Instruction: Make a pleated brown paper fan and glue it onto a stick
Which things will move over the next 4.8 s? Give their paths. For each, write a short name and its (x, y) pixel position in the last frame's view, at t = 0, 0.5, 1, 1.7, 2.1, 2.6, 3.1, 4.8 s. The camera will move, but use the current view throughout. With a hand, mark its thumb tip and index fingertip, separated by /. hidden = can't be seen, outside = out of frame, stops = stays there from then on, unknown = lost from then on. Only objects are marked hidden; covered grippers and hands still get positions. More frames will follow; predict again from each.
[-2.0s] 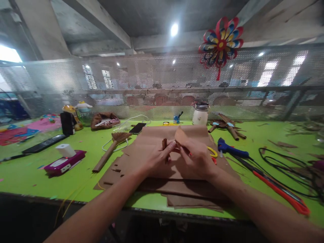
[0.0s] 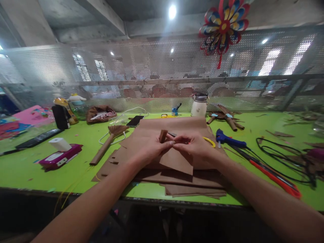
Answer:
small brown paper sheet: (178, 159) (178, 153) (180, 160) (178, 154) (178, 150) (174, 143) (174, 142) (180, 155)
pleated brown paper strip: (163, 136) (162, 136) (162, 136) (162, 135) (161, 135) (157, 132) (156, 131) (163, 137)
right hand: (176, 146)/(173, 144) (178, 140)/(177, 145) (177, 142)/(178, 146) (197, 121)/(198, 119) (182, 135)/(184, 139) (213, 114)/(213, 114) (181, 137)/(178, 137) (184, 142)/(180, 140)

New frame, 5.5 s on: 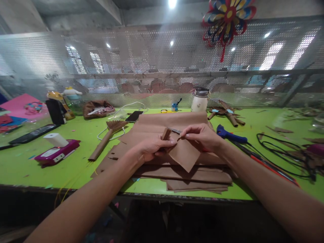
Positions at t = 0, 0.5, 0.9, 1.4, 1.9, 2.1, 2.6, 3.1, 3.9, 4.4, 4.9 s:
small brown paper sheet: (185, 154) (183, 144) (177, 128) (177, 157) (178, 142) (180, 142) (180, 151) (181, 152) (182, 156) (182, 153) (182, 148)
pleated brown paper strip: (166, 134) (164, 132) (155, 124) (163, 133) (157, 127) (157, 127) (163, 132) (165, 134) (166, 135) (167, 135) (164, 134)
left hand: (178, 144)/(173, 145) (175, 138)/(172, 142) (162, 129)/(163, 135) (176, 142)/(170, 144) (169, 133)/(174, 129) (169, 133)/(174, 130) (176, 138)/(177, 142) (176, 142)/(174, 145) (178, 143)/(174, 148) (177, 141)/(171, 148) (176, 140)/(171, 144)
right hand: (187, 138)/(183, 136) (186, 130)/(183, 125) (185, 130)/(186, 131) (181, 145)/(181, 147) (185, 134)/(184, 130) (186, 133)/(186, 129) (185, 138)/(183, 136) (185, 139)/(182, 137) (179, 141)/(178, 142) (181, 138)/(183, 143) (187, 127)/(185, 131)

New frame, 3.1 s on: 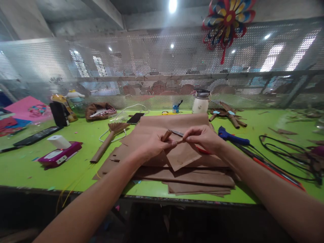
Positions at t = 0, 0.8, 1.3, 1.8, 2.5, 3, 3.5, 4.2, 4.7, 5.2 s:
small brown paper sheet: (182, 155) (183, 159) (183, 156) (183, 151) (184, 156) (186, 149) (185, 154) (186, 151) (189, 150) (181, 157)
left hand: (178, 144)/(175, 147) (180, 145)/(175, 150) (179, 143)/(172, 150) (178, 142)/(173, 146) (181, 143)/(174, 150) (177, 141)/(170, 148) (180, 144)/(172, 150) (177, 143)/(173, 145) (176, 141)/(175, 142) (175, 137)/(175, 143)
right hand: (186, 141)/(184, 139) (181, 143)/(180, 144) (183, 140)/(185, 145) (188, 129)/(187, 133) (182, 140)/(183, 143) (188, 133)/(191, 140) (184, 141)/(183, 143) (189, 138)/(190, 142) (194, 139)/(182, 131) (183, 148)/(182, 152)

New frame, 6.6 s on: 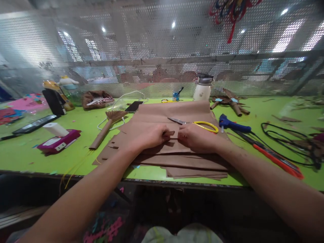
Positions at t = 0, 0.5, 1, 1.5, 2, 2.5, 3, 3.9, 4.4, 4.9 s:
small brown paper sheet: (177, 146) (176, 146) (177, 147) (176, 147) (172, 149) (174, 150) (178, 150) (183, 144) (183, 146) (181, 144)
pleated brown paper strip: (169, 134) (170, 136) (170, 138) (169, 139) (165, 128) (166, 130) (167, 128) (168, 129) (169, 128) (166, 126)
left hand: (169, 139)/(164, 140) (168, 137)/(164, 140) (166, 139)/(163, 141) (168, 141)/(164, 142) (173, 137)/(170, 139) (174, 141)/(172, 141) (176, 138)/(173, 140) (177, 137)/(171, 140) (178, 137)/(175, 140) (176, 136)/(173, 138)
right hand: (185, 140)/(186, 144) (183, 139)/(184, 141) (185, 141)/(185, 142) (184, 143)/(186, 143) (183, 141)/(180, 137) (185, 135)/(175, 131) (178, 134)/(182, 137) (183, 130)/(185, 133) (182, 134)/(183, 135) (185, 126)/(186, 129)

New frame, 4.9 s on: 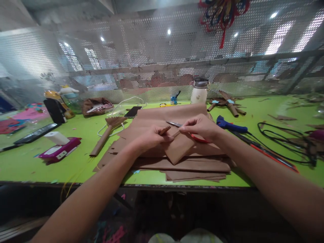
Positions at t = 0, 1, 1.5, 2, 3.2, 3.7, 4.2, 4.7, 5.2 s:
small brown paper sheet: (179, 148) (182, 141) (185, 137) (171, 142) (174, 149) (175, 148) (175, 149) (173, 149) (170, 153)
pleated brown paper strip: (164, 130) (161, 129) (158, 127) (152, 120) (169, 138) (170, 142) (167, 140) (163, 134) (163, 133)
left hand: (174, 140)/(171, 142) (172, 138)/(167, 146) (170, 136)/(167, 140) (166, 125)/(169, 128) (170, 143)/(166, 145) (167, 144)/(165, 146) (164, 144)/(161, 146) (166, 140)/(163, 145) (172, 144)/(170, 144)
right hand: (182, 130)/(184, 133) (182, 127)/(185, 130) (187, 127)/(180, 120) (181, 139)/(184, 147) (181, 144)/(182, 148) (182, 144)/(184, 146) (182, 145)/(183, 145) (181, 146)/(183, 146) (180, 141)/(178, 140)

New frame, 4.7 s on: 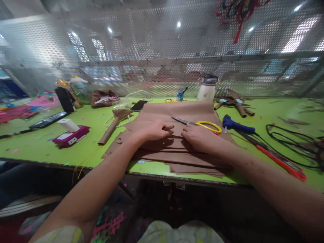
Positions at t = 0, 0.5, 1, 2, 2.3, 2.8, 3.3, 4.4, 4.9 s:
small brown paper sheet: (177, 142) (174, 146) (179, 144) (183, 140) (185, 136) (186, 129) (181, 116) (179, 143) (179, 143)
pleated brown paper strip: (169, 128) (169, 127) (169, 124) (170, 123) (166, 121) (164, 119) (164, 124) (170, 128) (173, 133)
left hand: (172, 134)/(168, 139) (177, 137)/(175, 137) (180, 134)/(177, 136) (178, 133)/(174, 134) (176, 132)/(171, 133) (175, 129)/(169, 132) (179, 138)/(181, 137) (175, 136)/(169, 137) (173, 140)/(170, 139)
right hand: (186, 140)/(187, 141) (185, 136)/(183, 134) (181, 132)/(182, 135) (183, 129)/(184, 131) (190, 122)/(188, 129) (196, 110)/(188, 117) (191, 122)/(187, 126) (183, 137)/(181, 140) (185, 138)/(186, 141)

